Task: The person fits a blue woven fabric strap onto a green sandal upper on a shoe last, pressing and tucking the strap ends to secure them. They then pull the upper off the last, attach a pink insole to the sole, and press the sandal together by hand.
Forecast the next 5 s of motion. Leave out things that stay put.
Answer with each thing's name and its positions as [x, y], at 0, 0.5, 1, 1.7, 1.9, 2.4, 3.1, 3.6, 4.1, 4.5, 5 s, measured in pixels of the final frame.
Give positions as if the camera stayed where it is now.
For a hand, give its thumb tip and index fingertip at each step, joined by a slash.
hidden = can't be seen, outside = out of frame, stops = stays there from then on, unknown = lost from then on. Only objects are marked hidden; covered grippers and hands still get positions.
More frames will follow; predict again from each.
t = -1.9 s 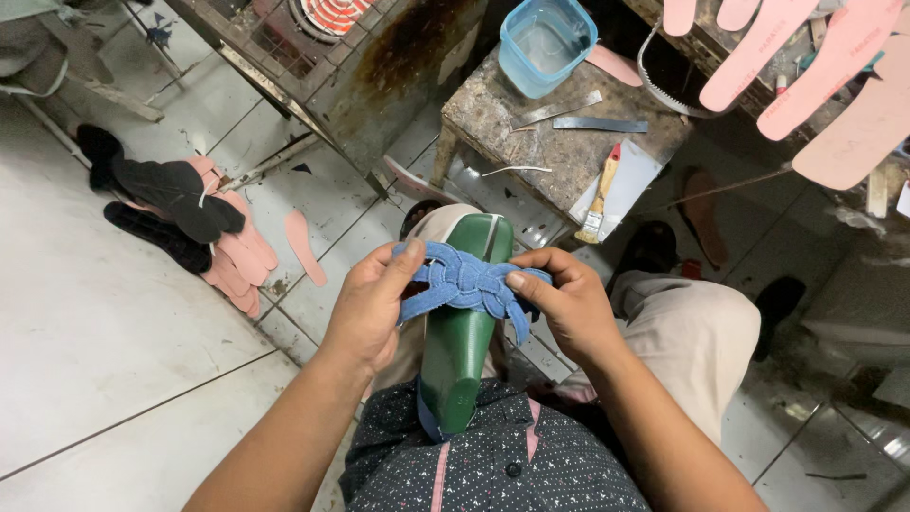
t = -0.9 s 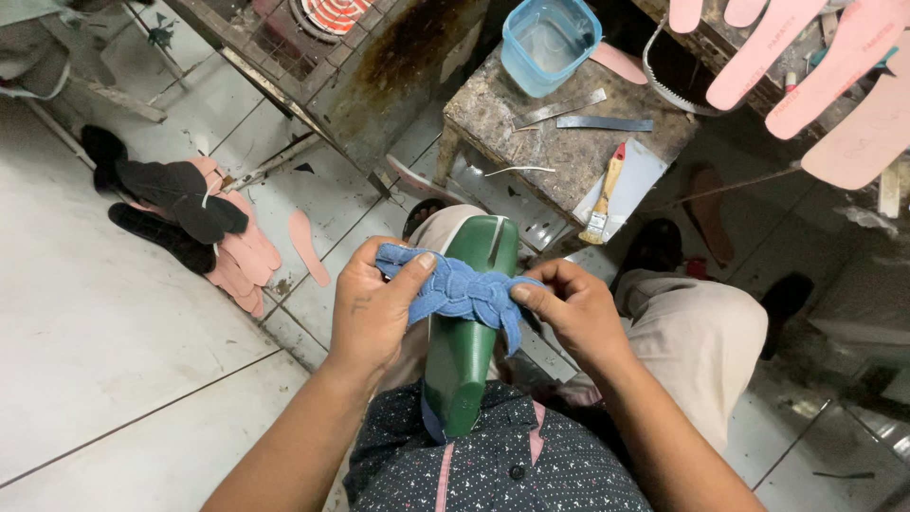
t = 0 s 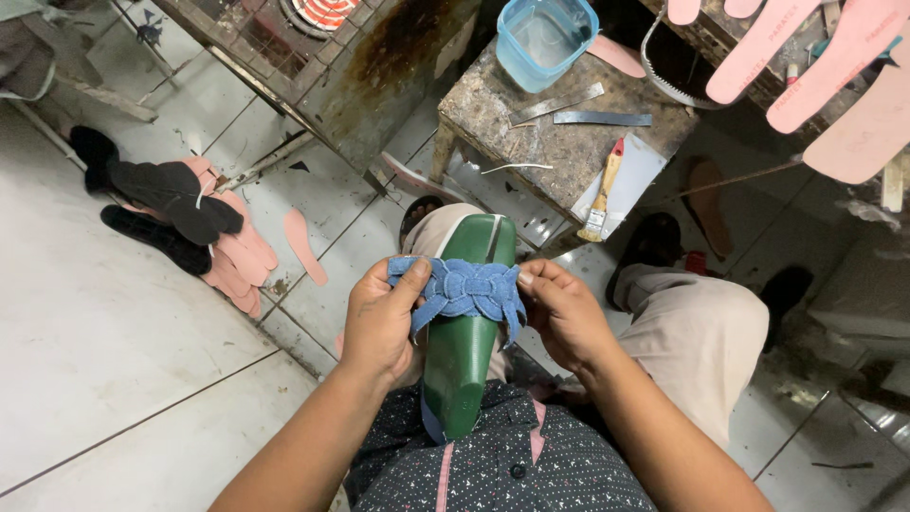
blue woven fabric strap: [468, 289] [465, 289] [467, 289] [471, 287] [474, 296] [500, 321] [499, 319] [545, 370] [616, 355] [669, 295] [654, 300]
green shoe last with pink insole: [465, 326] [465, 326] [465, 326] [465, 326] [465, 326] [499, 335] [494, 339] [538, 382] [599, 317] [587, 325] [581, 326]
left hand: [423, 263]/[425, 266] [403, 276]/[412, 273] [405, 283]/[411, 288] [417, 280]/[428, 281] [416, 281]/[428, 284] [441, 292]/[453, 289] [449, 283]/[464, 282] [499, 315]/[551, 326] [592, 350]/[582, 271] [593, 377]/[654, 298] [592, 378]/[645, 308]
right hand: [525, 273]/[517, 275] [524, 298]/[516, 297] [523, 301]/[514, 298] [513, 299]/[501, 292] [519, 299]/[508, 290] [563, 321]/[556, 293] [561, 314]/[550, 304] [614, 351]/[591, 331] [578, 445]/[576, 361] [626, 406]/[610, 387] [660, 310]/[655, 294]

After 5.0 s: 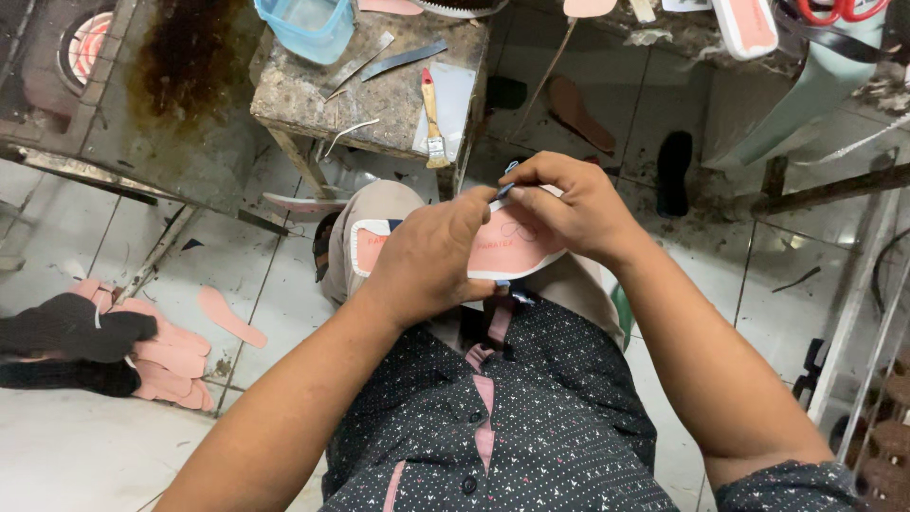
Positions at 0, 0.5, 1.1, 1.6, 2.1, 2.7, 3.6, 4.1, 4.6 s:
blue woven fabric strap: [506, 188] [500, 181] [495, 186] [496, 226] [495, 228] [495, 227] [497, 223] [496, 224] [501, 205]
green shoe last with pink insole: [458, 242] [457, 235] [453, 241] [465, 260] [465, 260] [464, 259] [465, 256] [463, 256] [462, 244]
left hand: [492, 285]/[490, 193] [489, 277]/[486, 208] [491, 277]/[487, 212] [493, 298]/[492, 266] [484, 287]/[489, 260] [485, 288]/[489, 257] [492, 300]/[491, 251] [492, 300]/[490, 252] [488, 288]/[494, 220]
right hand: [521, 197]/[512, 185] [513, 175]/[504, 175] [513, 193]/[506, 183] [524, 271]/[514, 267] [518, 267]/[507, 275] [520, 269]/[511, 275] [521, 264]/[514, 275] [515, 259]/[518, 282] [520, 247]/[529, 266]

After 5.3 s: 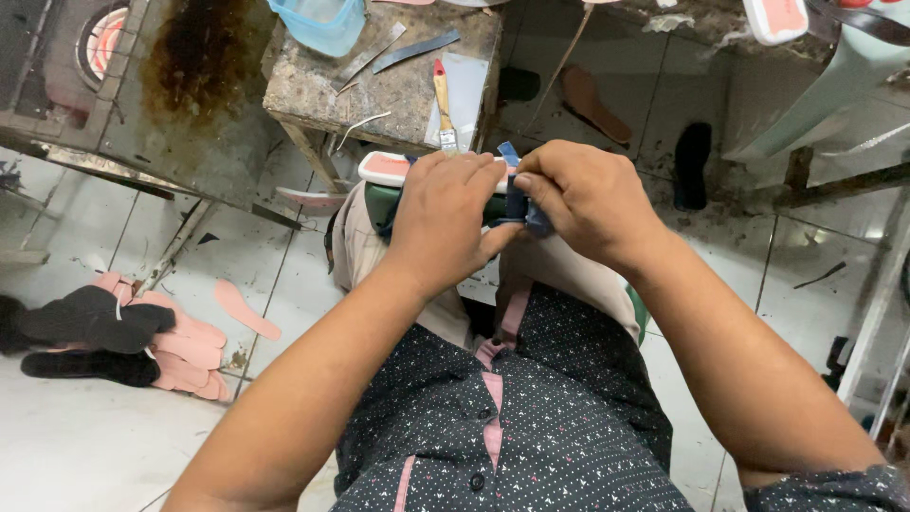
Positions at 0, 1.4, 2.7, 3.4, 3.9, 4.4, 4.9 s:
blue woven fabric strap: [522, 203] [525, 214] [523, 214] [524, 223] [518, 212] stops
left hand: [513, 233]/[500, 169] [511, 239]/[504, 181] [514, 243]/[505, 193] [511, 242]/[503, 182] [512, 235]/[503, 182] [503, 237]/[502, 186] [504, 239]/[499, 193]
right hand: [523, 183]/[524, 176] [532, 198]/[532, 192] [529, 205]/[536, 199] [528, 206]/[526, 195] [519, 194]/[522, 181] [513, 205]/[521, 194] [520, 202]/[525, 195]

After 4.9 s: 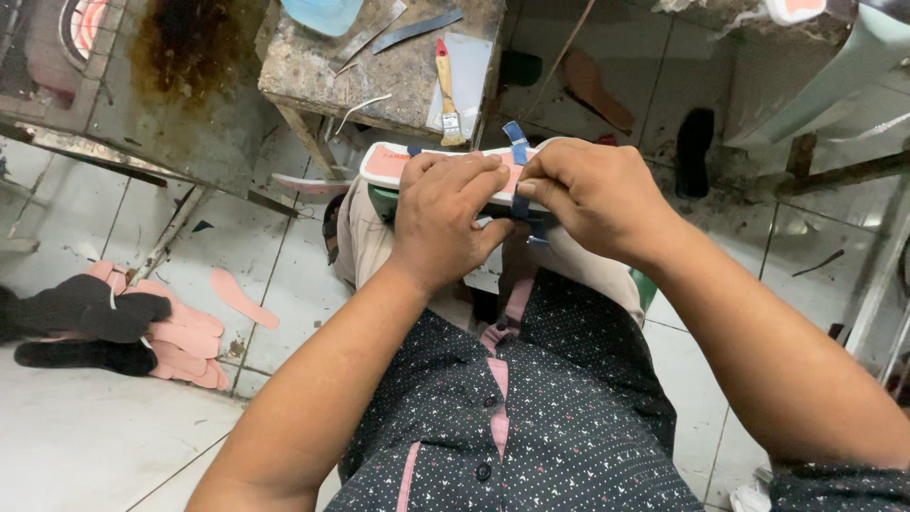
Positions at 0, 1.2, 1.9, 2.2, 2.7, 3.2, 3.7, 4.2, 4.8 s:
blue woven fabric strap: [522, 205] [526, 173] [520, 175] [517, 213] [526, 277] [528, 281] [503, 261] [513, 238] [480, 219]
green shoe last with pink insole: [472, 186] [474, 204] [478, 217] [474, 192] [518, 315] [519, 311] [502, 303] [501, 279] [490, 263]
left hand: [509, 226]/[504, 179] [506, 247]/[508, 207] [512, 256]/[509, 225] [508, 246]/[494, 147] [438, 238]/[526, 250] [435, 248]/[516, 243] [405, 293]/[469, 229] [477, 248]/[468, 216] [529, 245]/[494, 175]
right hand: [527, 187]/[531, 181] [526, 216]/[553, 136] [523, 234]/[535, 212] [591, 208]/[598, 160] [604, 206]/[583, 134] [586, 209]/[575, 133] [552, 232]/[542, 128] [549, 204]/[554, 153] [594, 243]/[549, 215]

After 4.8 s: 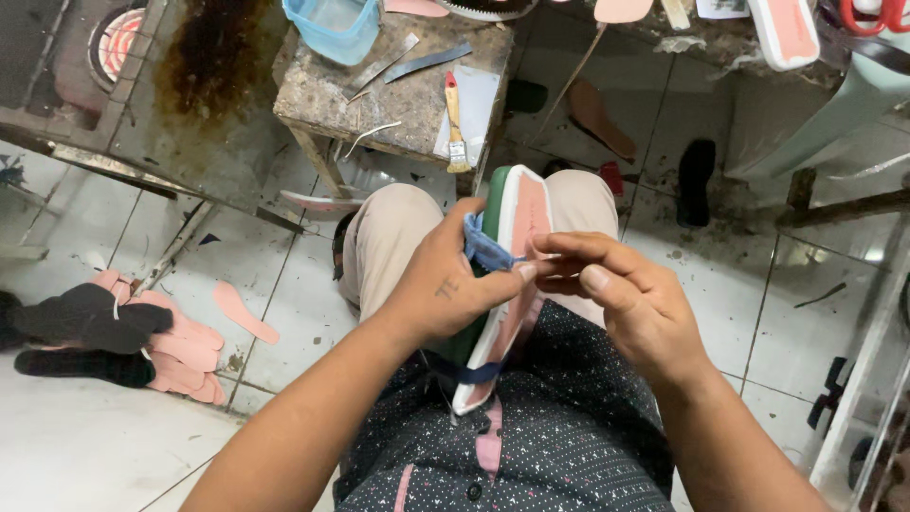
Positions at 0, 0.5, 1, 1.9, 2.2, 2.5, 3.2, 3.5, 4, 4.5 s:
blue woven fabric strap: [483, 246] [544, 237] [532, 225] [515, 198] [520, 217] [514, 209] [524, 206] [528, 206] [528, 215] [521, 211]
green shoe last with pink insole: [492, 289] [484, 243] [477, 237] [480, 216] stops
left hand: [530, 273]/[498, 203] [535, 272]/[545, 191] [529, 241]/[532, 181] [513, 233]/[509, 169] [519, 243]/[536, 184] [519, 257]/[510, 167] [513, 249]/[505, 187] [514, 251]/[518, 182] [521, 247]/[531, 179] [516, 243]/[528, 173]
right hand: [595, 274]/[551, 244] [572, 258]/[567, 269] [552, 251]/[543, 255] [541, 224]/[535, 228] [538, 234]/[533, 239] [543, 222]/[537, 236] [527, 258]/[559, 164] [545, 232]/[575, 208] [545, 238]/[536, 241] [544, 235]/[534, 240]

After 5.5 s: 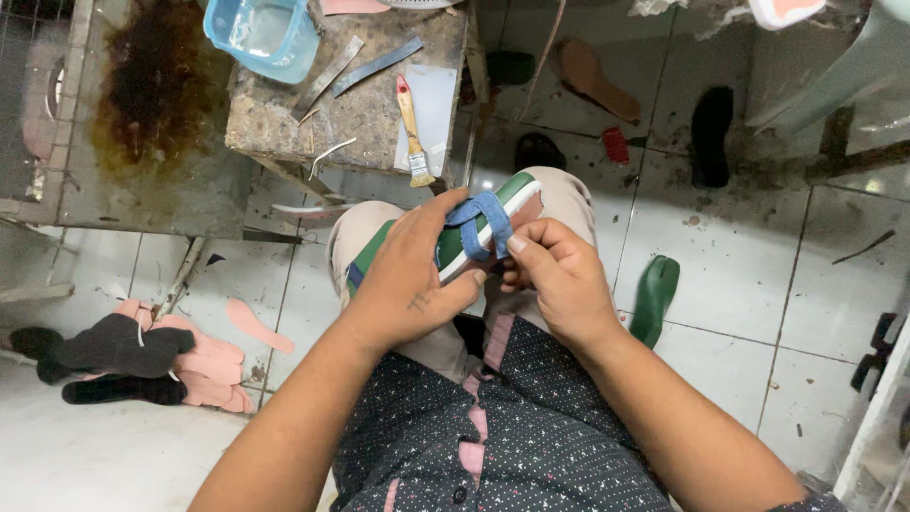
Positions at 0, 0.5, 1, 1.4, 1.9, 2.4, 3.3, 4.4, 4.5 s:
blue woven fabric strap: [479, 219] [468, 217] [432, 221] [437, 217] [424, 202] [380, 193] [389, 186] stops
green shoe last with pink insole: [445, 242] [451, 247] [429, 256] [424, 251] [412, 243] [391, 236] stops
left hand: [475, 279]/[459, 192] [439, 301]/[442, 195] [425, 301]/[375, 240] [437, 303]/[386, 229] [421, 292]/[383, 207] [401, 283]/[346, 189] [412, 269]/[351, 187] stops
right hand: [518, 242]/[509, 250] [512, 259]/[504, 249] [432, 301]/[435, 301] [446, 300]/[458, 301] [448, 281]/[451, 270] [437, 282]/[423, 264] [425, 230]/[426, 238] stops

